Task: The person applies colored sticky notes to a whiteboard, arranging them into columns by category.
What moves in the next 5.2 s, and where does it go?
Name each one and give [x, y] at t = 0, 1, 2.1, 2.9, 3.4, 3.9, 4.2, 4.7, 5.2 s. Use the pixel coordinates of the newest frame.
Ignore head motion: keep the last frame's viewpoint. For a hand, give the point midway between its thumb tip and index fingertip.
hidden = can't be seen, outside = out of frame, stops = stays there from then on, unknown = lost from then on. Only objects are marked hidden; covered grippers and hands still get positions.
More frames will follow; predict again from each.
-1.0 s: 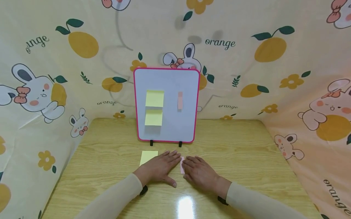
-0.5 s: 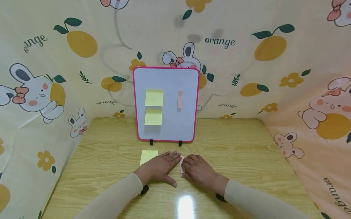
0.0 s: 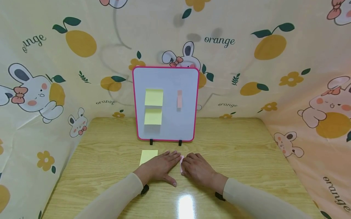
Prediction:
narrow pink sticky note: [183, 164] [182, 164] [182, 163] [182, 161] [182, 156] [183, 150] [183, 137] [180, 120] [178, 116]
right hand: [186, 170] [187, 166] [188, 164] [188, 163] [188, 151] [189, 145] [190, 137] [188, 123] [186, 120]

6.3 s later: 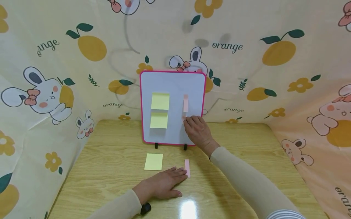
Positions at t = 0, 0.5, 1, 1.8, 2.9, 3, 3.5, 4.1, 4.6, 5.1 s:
right hand: [189, 123] [188, 131] [188, 133] stops

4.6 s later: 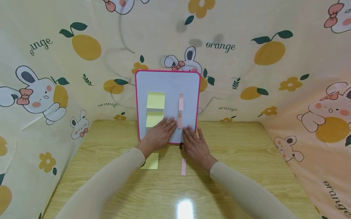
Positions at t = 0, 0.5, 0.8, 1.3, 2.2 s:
left hand: [177, 130] [178, 148] [179, 164] [185, 182] [182, 178]
right hand: [187, 138] [192, 148] [192, 158] [190, 168] [185, 162]

